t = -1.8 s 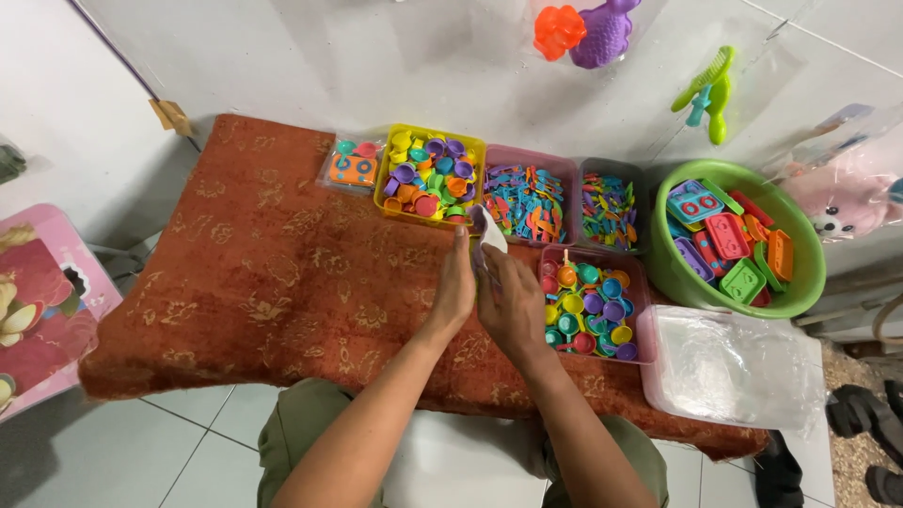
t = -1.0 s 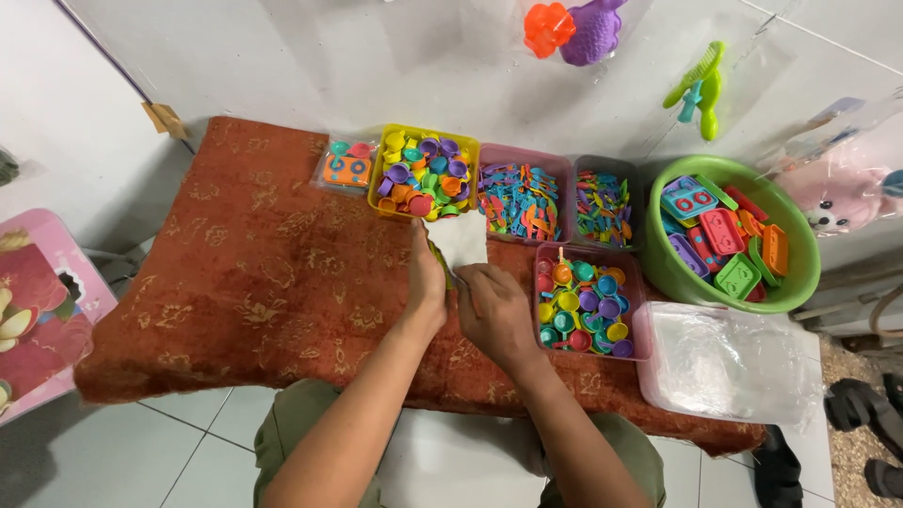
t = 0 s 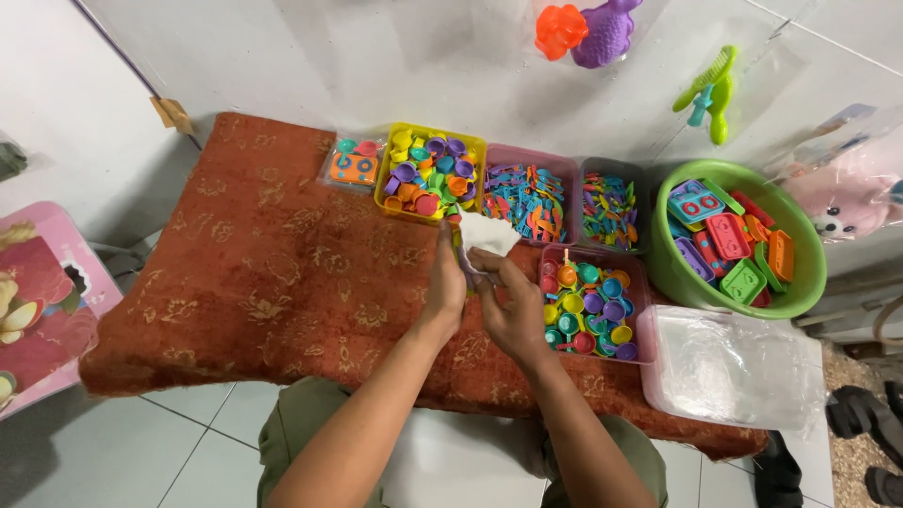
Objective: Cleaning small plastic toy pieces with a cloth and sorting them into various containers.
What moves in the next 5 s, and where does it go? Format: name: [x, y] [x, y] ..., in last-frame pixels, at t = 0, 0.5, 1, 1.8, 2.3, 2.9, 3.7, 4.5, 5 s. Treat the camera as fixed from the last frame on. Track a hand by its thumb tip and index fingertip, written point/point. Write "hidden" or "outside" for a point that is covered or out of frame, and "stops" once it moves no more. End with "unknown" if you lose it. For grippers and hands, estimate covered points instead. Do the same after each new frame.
purple and white cloth: [483, 244] [480, 246] [462, 250] [484, 247] [488, 252] [484, 244] [485, 247] [482, 248] [474, 251]
yellow toy stove: [459, 247] hidden hidden [475, 285] [476, 279] [477, 284] [478, 291] [466, 264] [458, 262]
left hand: [452, 208]/[465, 220] [452, 221]/[471, 228] [426, 214]/[459, 218] [472, 221]/[491, 229] [469, 235]/[470, 230] [465, 234]/[473, 227] [467, 228]/[473, 232] [450, 219]/[474, 234] [453, 228]/[470, 232]
right hand: [477, 277]/[469, 266] [475, 280]/[470, 270] [468, 290]/[458, 281] [497, 263]/[495, 252] [508, 254]/[506, 248] [480, 272]/[473, 264] [492, 262]/[487, 250] [485, 274]/[478, 265] [480, 278]/[474, 271]

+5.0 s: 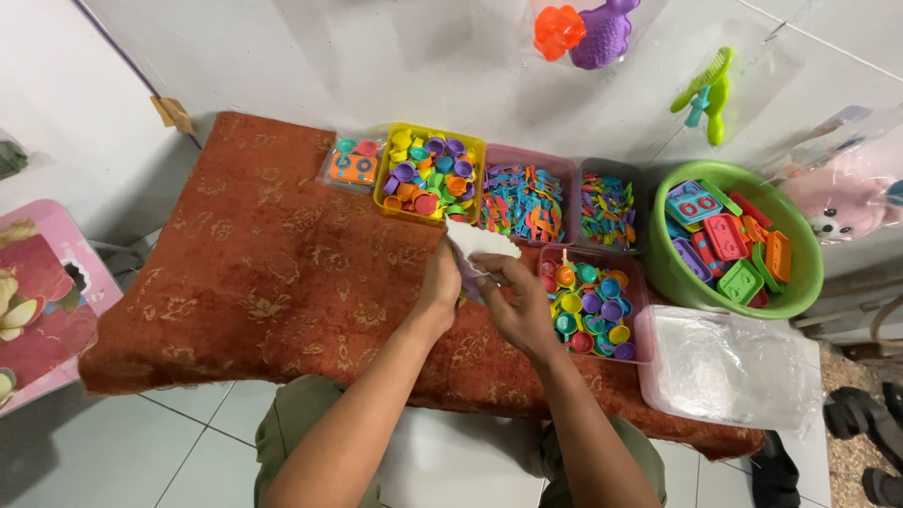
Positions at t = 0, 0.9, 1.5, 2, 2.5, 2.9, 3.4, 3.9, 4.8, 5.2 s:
purple and white cloth: [473, 251] [469, 270] [460, 262] [457, 263] [483, 275] [468, 260] [485, 255] [482, 262] [489, 270] [491, 274]
yellow toy stove: [457, 262] [444, 258] [443, 245] [439, 239] [455, 257] [451, 242] [464, 253] [467, 266] [476, 277] [474, 274]
left hand: [452, 229]/[469, 232] [420, 227]/[448, 230] [427, 228]/[459, 228] [416, 217]/[453, 214] [433, 216]/[466, 216] [443, 218]/[465, 218] [450, 227]/[478, 235] [455, 232]/[483, 232] [469, 235]/[490, 234] [477, 236]/[498, 251]
right hand: [479, 278]/[473, 271] [478, 280]/[474, 271] [467, 282]/[459, 276] [470, 279]/[463, 271] [509, 257]/[504, 249] [470, 276]/[470, 269] [499, 258]/[496, 249] [499, 264]/[495, 255] [505, 254]/[498, 248] [500, 260]/[494, 248]

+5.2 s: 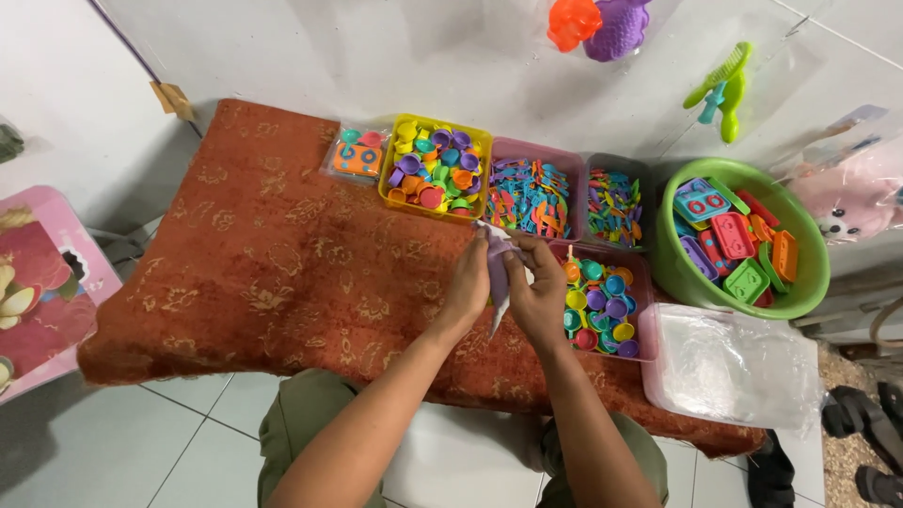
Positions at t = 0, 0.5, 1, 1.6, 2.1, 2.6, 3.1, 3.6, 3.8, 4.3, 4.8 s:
purple and white cloth: [498, 268] [515, 257] [501, 294] [498, 289] [488, 277] [498, 245] [491, 230] [483, 237] [474, 243] [476, 235] [485, 250]
yellow toy stove: [481, 267] [478, 263] [491, 294] [490, 271] [488, 250] [474, 222] [467, 242] [464, 253] [457, 254] [450, 246] [471, 270]
left hand: [486, 229]/[505, 244] [473, 217]/[501, 230] [494, 233]/[514, 261] [494, 227]/[505, 275] [477, 226]/[496, 227] [470, 218]/[458, 218] [478, 239]/[469, 235] [461, 229]/[461, 241] [453, 223]/[456, 239] [436, 217]/[457, 225] [452, 218]/[453, 220]
right hand: [508, 254]/[503, 242] [543, 241]/[543, 236] [505, 248]/[503, 246] [510, 251]/[509, 254] [481, 287]/[490, 279] [510, 252]/[515, 252] [493, 259]/[499, 231] [460, 278]/[472, 228] [461, 275]/[456, 236] [472, 274]/[460, 237] [482, 265]/[465, 232]

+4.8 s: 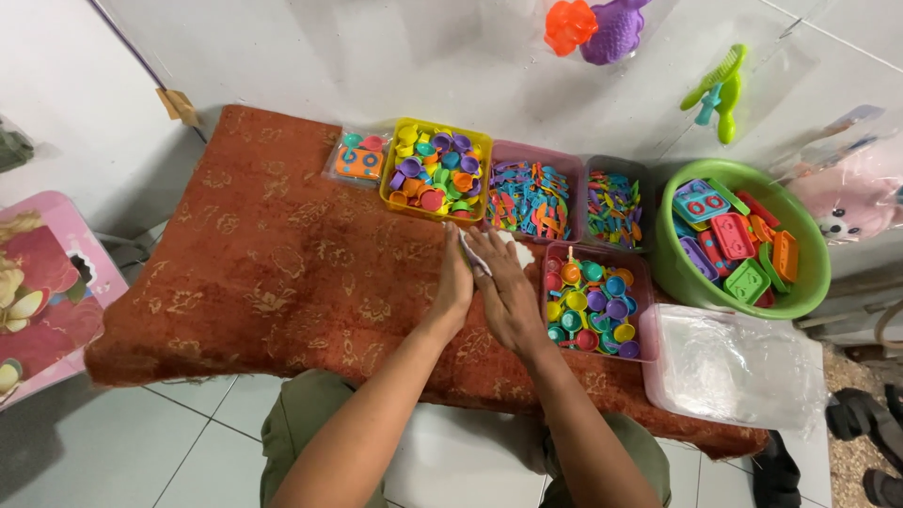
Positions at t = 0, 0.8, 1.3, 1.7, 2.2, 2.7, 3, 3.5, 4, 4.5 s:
purple and white cloth: [481, 253] [569, 241] [512, 264] [483, 240] [475, 237] [484, 239] [497, 226] [487, 238] [495, 257] [494, 248]
yellow toy stove: [470, 273] [496, 300] [490, 312] stops
small blue toy utensil: hidden hidden hidden hidden hidden hidden hidden [494, 234] [498, 252] [510, 252]
left hand: [448, 222]/[451, 224] [498, 298]/[485, 283] [467, 211]/[514, 223] [458, 207]/[467, 204] [451, 201]/[461, 202] [463, 201]/[472, 202] [482, 191]/[486, 194] [484, 209]/[494, 209] [489, 219]/[503, 223] [483, 212]/[505, 218]
right hand: [478, 268]/[460, 235] [601, 231]/[581, 234] [593, 194]/[583, 192] [599, 223]/[596, 200] [624, 213]/[619, 207] [606, 212]/[603, 207] [609, 196]/[614, 192] [506, 239]/[490, 228] [504, 258]/[497, 249] [517, 257]/[503, 252]

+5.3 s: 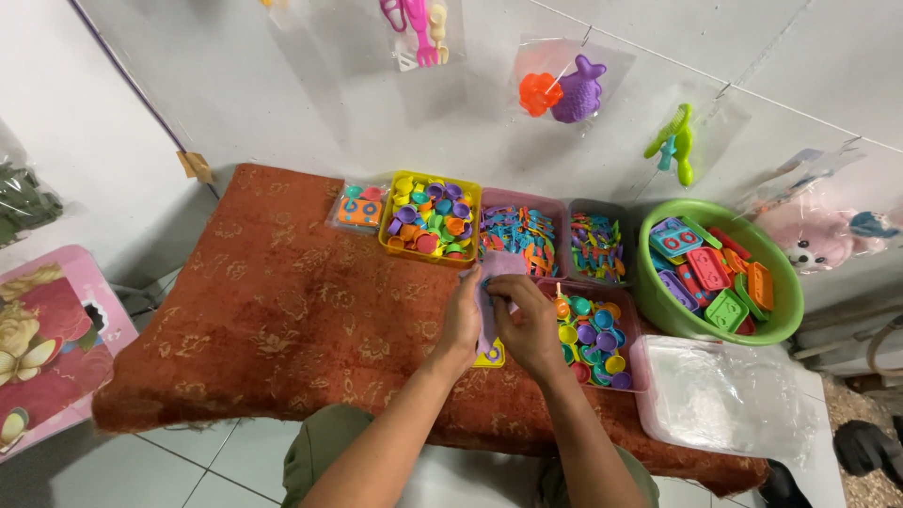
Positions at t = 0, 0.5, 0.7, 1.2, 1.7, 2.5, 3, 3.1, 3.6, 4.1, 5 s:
small blue toy utensil: [489, 276] [485, 276] [472, 273] [471, 285] [473, 288] [477, 285] hidden hidden hidden hidden [483, 290]
small blue toy utensil: [498, 292] [495, 290] [480, 287] hidden hidden [482, 300] hidden hidden hidden hidden [491, 306]
left hand: [486, 262]/[496, 259] [468, 257]/[484, 267] [465, 250]/[477, 259] [467, 259]/[486, 262] [463, 265]/[487, 263] [461, 266]/[481, 267] [483, 268]/[491, 261] [482, 266]/[487, 261] [483, 267]/[489, 259] [479, 270]/[486, 266] [468, 271]/[475, 279]
right hand: [495, 296]/[485, 294] [522, 276]/[544, 255] [511, 288]/[511, 290] [479, 312]/[470, 300] [485, 314]/[475, 307] [513, 282]/[503, 303] [491, 296]/[491, 293] [482, 304]/[482, 299] [494, 294]/[493, 289] [484, 304]/[481, 301] [500, 301]/[490, 297]

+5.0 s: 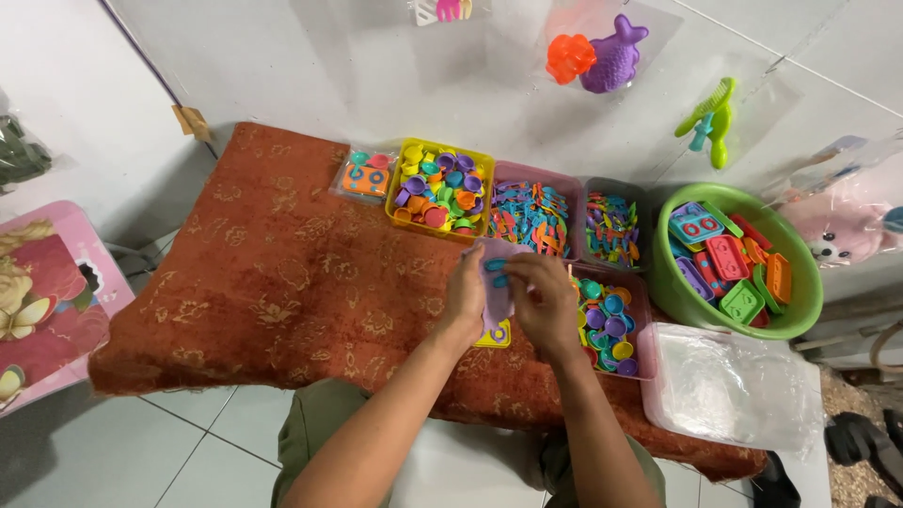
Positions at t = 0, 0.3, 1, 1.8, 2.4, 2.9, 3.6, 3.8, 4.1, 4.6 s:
left hand: [478, 243]/[485, 251] [490, 247]/[498, 246] [494, 249]/[499, 247] [497, 248]/[510, 253] [496, 245]/[507, 245] [494, 244]/[501, 240] [489, 246]/[500, 243] [491, 246]/[499, 244] [502, 243]/[521, 249] [501, 247]/[514, 251]

